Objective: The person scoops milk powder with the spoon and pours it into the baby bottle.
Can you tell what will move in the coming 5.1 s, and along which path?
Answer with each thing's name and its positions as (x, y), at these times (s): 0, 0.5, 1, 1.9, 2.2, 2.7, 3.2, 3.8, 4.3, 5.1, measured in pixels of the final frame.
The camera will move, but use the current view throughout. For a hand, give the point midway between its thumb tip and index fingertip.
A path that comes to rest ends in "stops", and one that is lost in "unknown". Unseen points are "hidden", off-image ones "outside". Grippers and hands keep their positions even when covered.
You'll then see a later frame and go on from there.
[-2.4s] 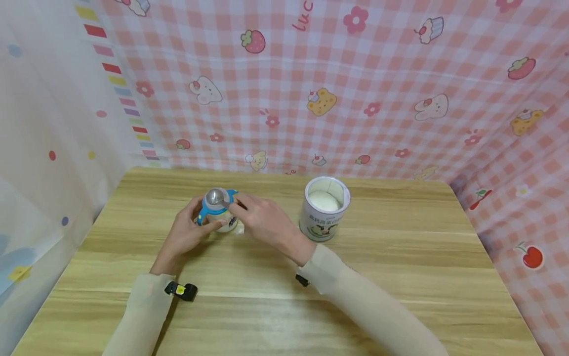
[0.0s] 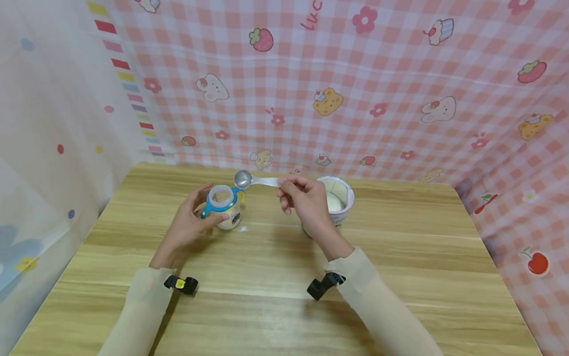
metal measuring spoon: (258, 181) (278, 176) (304, 172) (339, 181) (339, 185) (338, 190) (339, 192) (340, 196) (336, 205) (333, 206)
left hand: (222, 198) (223, 185) (238, 180) (277, 187) (289, 193) (305, 199) (316, 201) stops
right hand: (277, 183) (298, 178) (322, 174) (354, 181) (353, 185) (347, 188) (345, 189) (341, 195) (335, 202) (331, 204)

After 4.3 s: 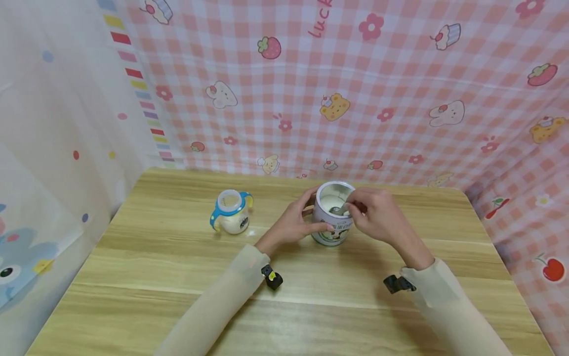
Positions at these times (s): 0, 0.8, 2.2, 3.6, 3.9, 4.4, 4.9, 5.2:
metal measuring spoon: (343, 209) (341, 210) (344, 203) (351, 195) (352, 196) (350, 198) (350, 196) (351, 194)
right hand: (343, 206) (338, 208) (353, 195) (364, 188) stops

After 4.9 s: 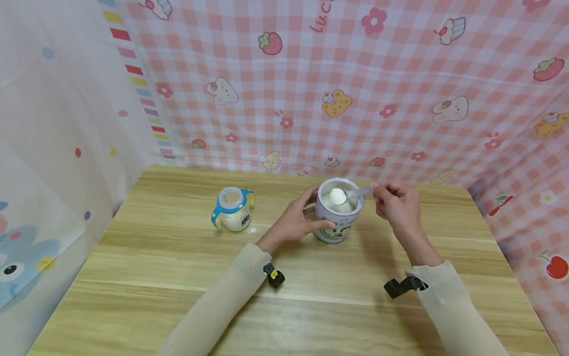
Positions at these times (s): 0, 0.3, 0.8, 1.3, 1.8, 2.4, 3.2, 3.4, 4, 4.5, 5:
metal measuring spoon: (352, 194) (353, 191) (349, 188) (343, 183) (329, 180) (304, 178) (274, 182) (265, 183) (246, 185) (243, 192) (242, 194)
left hand: (327, 203) (327, 202) (325, 200) (317, 194) (298, 183) (269, 178) (234, 185) (231, 189) (233, 198) (236, 205) (236, 205)
right hand: (366, 187) (368, 187) (367, 185) (360, 182) (347, 179) (323, 177) (294, 180) (286, 181) (265, 182) (258, 187) (255, 193)

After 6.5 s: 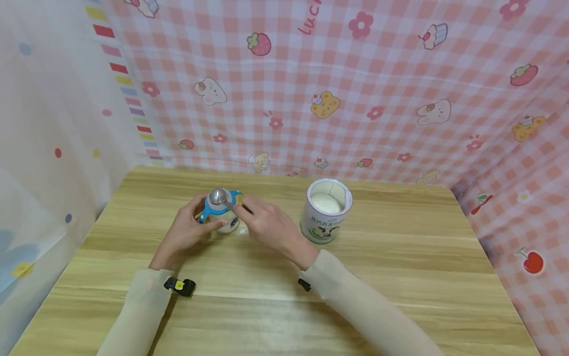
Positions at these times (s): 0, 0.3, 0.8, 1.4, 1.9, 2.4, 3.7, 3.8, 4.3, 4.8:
metal measuring spoon: (228, 204) (228, 203) (231, 199) (233, 196) (242, 194) (268, 186) (328, 185) (331, 186) (335, 192) (337, 193)
left hand: (225, 207) (225, 207) (224, 207) (225, 207) (224, 207) (220, 195) (266, 188) (269, 190) (287, 197) (305, 202)
right hand: (240, 208) (240, 208) (245, 205) (251, 197) (262, 192) (288, 185) (344, 184) (346, 185) (348, 189) (342, 191)

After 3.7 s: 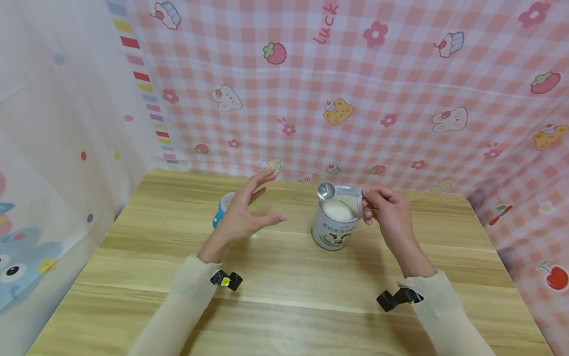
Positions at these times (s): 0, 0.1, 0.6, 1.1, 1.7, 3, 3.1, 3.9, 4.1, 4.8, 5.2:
metal measuring spoon: (340, 191) (343, 192) (347, 198) (349, 199) (348, 202) (341, 214) (341, 214) (342, 212) (343, 210) (348, 208) (347, 204)
left hand: (279, 193) (282, 194) (299, 202) (316, 207) (328, 210) (328, 210) unknown
right hand: (357, 190) (358, 191) (360, 195) (355, 198) (351, 202) (339, 211) (339, 211) (342, 207) (347, 204) (357, 200) (361, 199)

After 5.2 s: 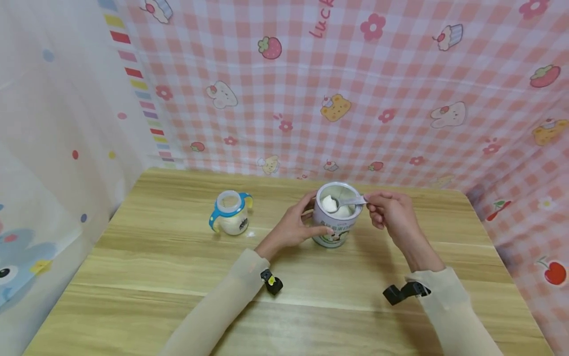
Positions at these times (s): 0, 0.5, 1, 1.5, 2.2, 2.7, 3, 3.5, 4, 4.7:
metal measuring spoon: (345, 202) (347, 196) (344, 191) (336, 186) (314, 183) (301, 183) (289, 184) (270, 186) (254, 187) (243, 194)
left hand: (326, 209) (325, 208) (320, 202) (306, 192) (274, 181) (252, 182) (240, 185) (230, 195) (228, 203) (234, 208)
right hand: (359, 196) (362, 195) (361, 190) (355, 187) (334, 182) (321, 181) (310, 182) (291, 183) (274, 186) (261, 190)

